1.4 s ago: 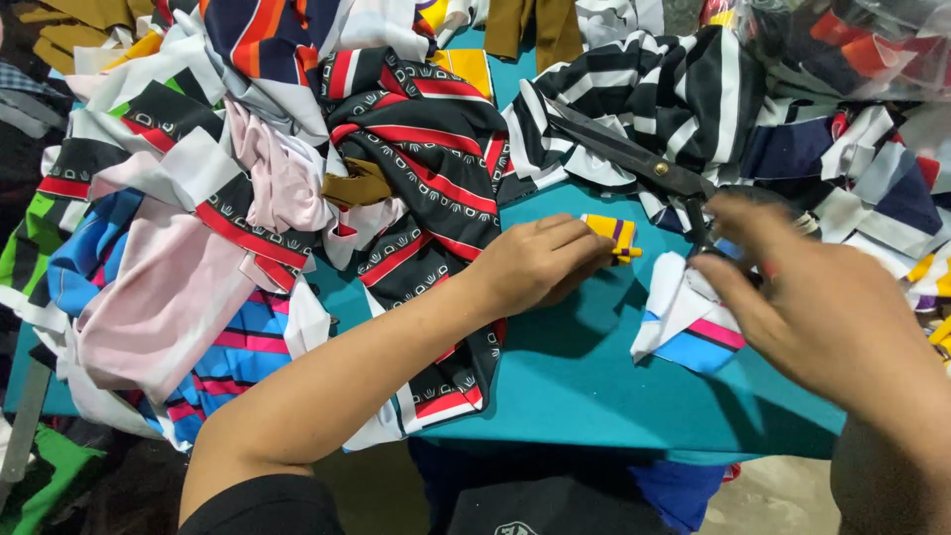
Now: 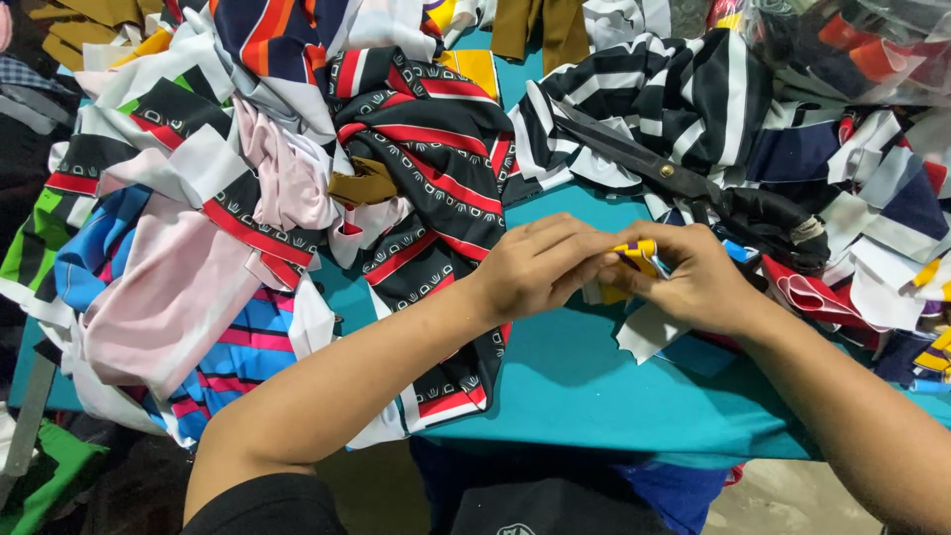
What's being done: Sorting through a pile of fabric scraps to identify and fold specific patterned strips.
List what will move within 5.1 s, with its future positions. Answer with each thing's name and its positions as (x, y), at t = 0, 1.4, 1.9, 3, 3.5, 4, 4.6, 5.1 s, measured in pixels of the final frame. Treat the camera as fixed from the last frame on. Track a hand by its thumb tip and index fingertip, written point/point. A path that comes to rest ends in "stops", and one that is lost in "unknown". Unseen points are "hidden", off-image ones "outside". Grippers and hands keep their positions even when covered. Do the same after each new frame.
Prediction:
yellow fabric strip with purple stripe: (630, 259) (618, 226) (608, 231) (625, 260) (606, 253) (608, 239) (624, 253) (611, 236)
left hand: (614, 257)/(626, 240) (591, 224)/(601, 215) (582, 236)/(594, 227) (608, 261)/(597, 282) (590, 236)/(607, 249) (595, 225)/(610, 227) (603, 243)/(628, 245) (601, 233)/(609, 215)
right hand: (609, 273)/(593, 247) (639, 243)/(629, 222) (637, 250)/(630, 228) (639, 239)/(641, 223) (622, 256)/(616, 246) (623, 238)/(630, 206) (614, 248)/(631, 213) (622, 245)/(613, 234)

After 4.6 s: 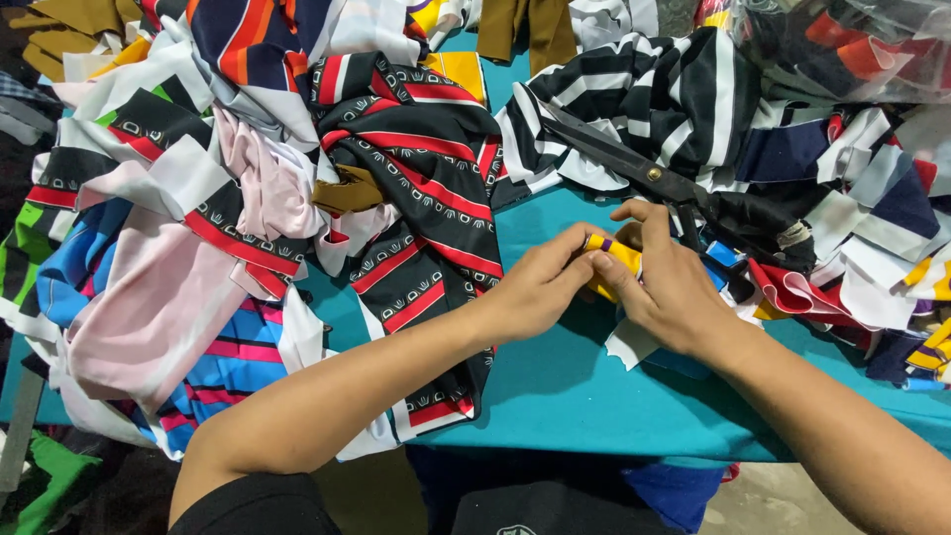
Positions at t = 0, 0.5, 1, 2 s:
yellow fabric strip with purple stripe: (614, 259) (600, 242) (598, 247) (603, 230)
left hand: (592, 250)/(617, 250) (589, 240)/(598, 221) (584, 247)/(595, 234) (592, 244)/(598, 209)
right hand: (603, 254)/(620, 218) (612, 251)/(603, 240) (627, 248)/(611, 229) (621, 239)/(615, 214)

